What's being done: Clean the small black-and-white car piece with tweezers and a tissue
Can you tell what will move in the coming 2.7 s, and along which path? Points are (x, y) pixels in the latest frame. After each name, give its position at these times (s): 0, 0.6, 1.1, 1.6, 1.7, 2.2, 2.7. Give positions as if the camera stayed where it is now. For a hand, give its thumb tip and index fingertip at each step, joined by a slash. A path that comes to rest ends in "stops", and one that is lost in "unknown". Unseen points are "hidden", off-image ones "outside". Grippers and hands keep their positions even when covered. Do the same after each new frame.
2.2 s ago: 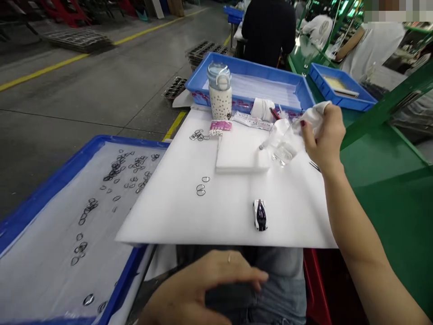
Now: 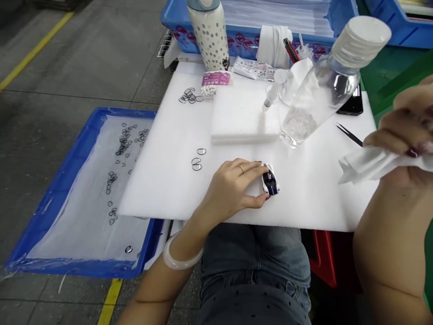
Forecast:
white tissue: (379, 162) (370, 149) (371, 142) (304, 202) (304, 200) (348, 177) (380, 161)
black tweezers with yellow band: (350, 135) (350, 135) (361, 137) (284, 192) (284, 191) (330, 169) (364, 153)
left hand: (270, 192)/(271, 172) (264, 202)/(267, 177) (269, 188)/(262, 170) (268, 188)/(262, 169) (268, 188)/(263, 169) (266, 188)/(262, 170) (263, 197)/(269, 172)
right hand: outside (346, 140)/(367, 145) (366, 158)/(374, 144) (300, 205)/(294, 207) (300, 204)/(298, 207) unknown

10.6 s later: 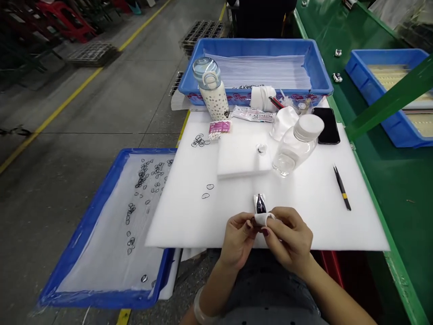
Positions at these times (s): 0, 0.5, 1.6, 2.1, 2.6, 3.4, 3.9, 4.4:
black-and-white toy car: (260, 205) (260, 205) (262, 208) (261, 209) (262, 211) (260, 215) outside outside
white tissue: (263, 218) (285, 214) (272, 209) (273, 209) (271, 215) (316, 197) stops
left hand: (253, 222)/(256, 219) (255, 223)/(255, 215) (257, 213)/(259, 204) (257, 213)/(260, 204) (259, 221)/(270, 198) (238, 218)/(253, 189) (256, 207)/(260, 205) (256, 207)/(259, 205)
right hand: (268, 225)/(261, 223) (290, 220)/(284, 218) (269, 211)/(267, 209) (268, 210)/(267, 210) (273, 221)/(267, 215) (261, 207)/(265, 188) outside (315, 148)/(322, 145)

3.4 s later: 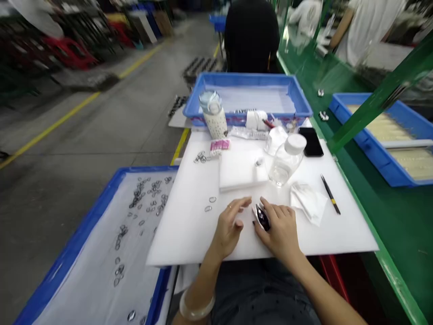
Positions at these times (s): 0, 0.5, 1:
black-and-white toy car: (262, 217) outside outside
left hand: (242, 221)/(253, 196) (256, 213)/(259, 212) (256, 213)/(259, 212)
right hand: (260, 213)/(264, 195) (431, 248)/outside (304, 158)/(309, 155)

